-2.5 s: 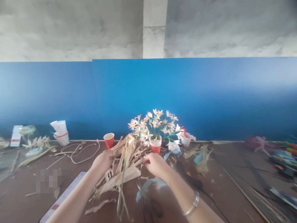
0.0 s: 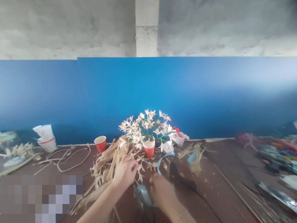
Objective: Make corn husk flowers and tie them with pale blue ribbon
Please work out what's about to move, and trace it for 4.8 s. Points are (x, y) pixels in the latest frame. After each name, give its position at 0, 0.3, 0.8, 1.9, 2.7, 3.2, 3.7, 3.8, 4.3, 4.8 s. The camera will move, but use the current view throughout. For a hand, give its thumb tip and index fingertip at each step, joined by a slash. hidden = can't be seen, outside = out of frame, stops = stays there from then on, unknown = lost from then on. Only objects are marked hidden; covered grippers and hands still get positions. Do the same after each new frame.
small corn husk flower: (141, 168) (143, 170) (145, 166) (142, 174) (138, 173) (135, 169) (129, 166) stops
thin stem wire: hidden hidden hidden hidden hidden hidden (138, 171) (138, 172) (138, 179) (138, 178)
left hand: (136, 166)/(139, 169) (139, 167)/(142, 170) (142, 166)/(142, 168) (148, 178)/(147, 177) (140, 176)/(139, 180) (138, 172)/(136, 179) (134, 168)/(135, 170) (133, 168)/(134, 168) stops
right hand: (155, 187)/(150, 186) (145, 181)/(145, 168) (155, 179)/(152, 180) (149, 180)/(146, 181) (154, 156)/(154, 153) (152, 154)/(152, 154) (146, 172)/(146, 175) (146, 175)/(147, 180) (144, 183)/(143, 188) (145, 183)/(144, 187)

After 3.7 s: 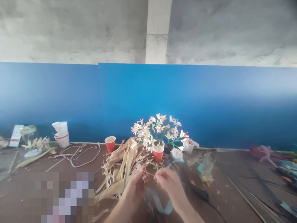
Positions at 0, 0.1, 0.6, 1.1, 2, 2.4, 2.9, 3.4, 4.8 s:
thin stem wire: (149, 173) (149, 175) (148, 182) (148, 181) (149, 179) (149, 180) stops
left hand: (144, 171)/(145, 173) (143, 170)/(144, 171) (141, 170)/(143, 170) (141, 171)/(142, 170) (146, 173)/(147, 178) (147, 174)/(148, 174) (145, 173)/(147, 174) (145, 174)/(147, 174) (148, 177)/(149, 178)
right hand: (157, 175)/(157, 179) (157, 179)/(157, 184) (155, 187)/(154, 192) (156, 186)/(155, 191) (155, 184)/(153, 189) (156, 186)/(153, 189) (156, 189)/(153, 192) (156, 189)/(153, 192) (153, 189)/(151, 192)

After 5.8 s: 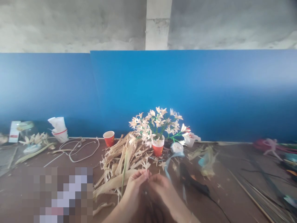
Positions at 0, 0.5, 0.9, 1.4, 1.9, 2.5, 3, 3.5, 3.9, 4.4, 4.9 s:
left hand: (148, 174)/(148, 177) (146, 172)/(147, 177) (145, 171)/(147, 173) (143, 169)/(147, 173) (144, 170)/(146, 171) (144, 171)/(146, 174) (144, 171)/(145, 176) (146, 173)/(146, 181) (146, 173)/(146, 180) (150, 176)/(151, 179) (151, 176)/(152, 179)
right hand: (148, 182)/(150, 184) (150, 183)/(150, 184) (151, 184)/(150, 185) (150, 187)/(149, 187) (150, 187)/(148, 186) (150, 187)/(149, 186) (148, 184)/(148, 187) (145, 188)/(145, 191) (144, 185)/(144, 191) (146, 181)/(147, 188) (149, 182)/(149, 187)

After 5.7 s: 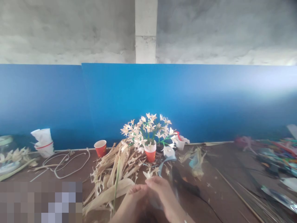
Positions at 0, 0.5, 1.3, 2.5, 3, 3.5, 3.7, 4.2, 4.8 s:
small corn husk flower: (148, 175) (148, 176) (143, 170) (144, 172) (144, 172) (145, 171) (149, 178) (138, 167) (138, 167)
black hot glue gun: (181, 182) (181, 182) (179, 175) hidden hidden hidden (163, 175) (179, 177) hidden
left hand: (149, 187)/(151, 193) (149, 187)/(149, 193) (145, 181)/(144, 185) (144, 183)/(143, 190) (144, 183)/(143, 189) (144, 184)/(144, 190) (147, 192)/(145, 198) (139, 177)/(138, 184) (139, 178)/(138, 184)
right hand: (147, 181)/(148, 186) (146, 182)/(148, 186) (184, 182)/(179, 172) unknown

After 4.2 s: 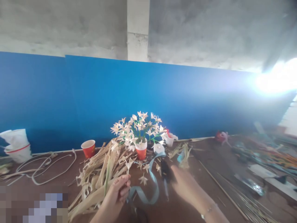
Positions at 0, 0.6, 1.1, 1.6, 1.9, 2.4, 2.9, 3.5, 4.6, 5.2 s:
small corn husk flower: (129, 165) (128, 165) (133, 169) (132, 170) (129, 166) (132, 169) (138, 177) (135, 169) (137, 171) (136, 171)
pale blue ribbon: (155, 185) (155, 185) (145, 170) (141, 168) (140, 163) (138, 176) (139, 182) (139, 183) (140, 185) (140, 178)
black hot glue gun: (168, 172) hidden hidden hidden hidden (172, 180) stops
left hand: (129, 176)/(128, 182) (129, 177)/(129, 182) (134, 180)/(133, 186) (132, 184)/(131, 188) (129, 179)/(128, 184) (132, 180)/(131, 185) (137, 187)/(135, 193) (135, 179)/(134, 186) (138, 182)/(135, 188) (137, 182)/(135, 187)
right hand: (175, 181)/(170, 176) (163, 176)/(158, 176) (150, 174)/(140, 168) (157, 163)/(155, 152) (158, 163)/(156, 152) (141, 178)/(135, 176) (139, 182)/(136, 192) (139, 176)/(141, 182) (139, 175)/(140, 180) (141, 176)/(143, 176)

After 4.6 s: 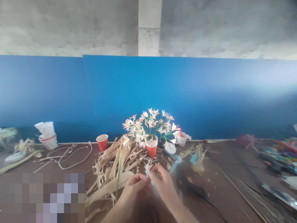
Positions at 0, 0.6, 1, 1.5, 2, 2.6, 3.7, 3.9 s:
pale blue ribbon: (151, 181) (151, 174) (152, 176) (146, 173) (146, 182) (146, 179) stops
right hand: (150, 172)/(151, 176) (152, 173)/(154, 173) (150, 174)/(149, 177) (150, 174)/(151, 179) (150, 174)/(149, 180) (149, 175)/(148, 181) (147, 177)/(147, 183) (148, 178)/(147, 180)

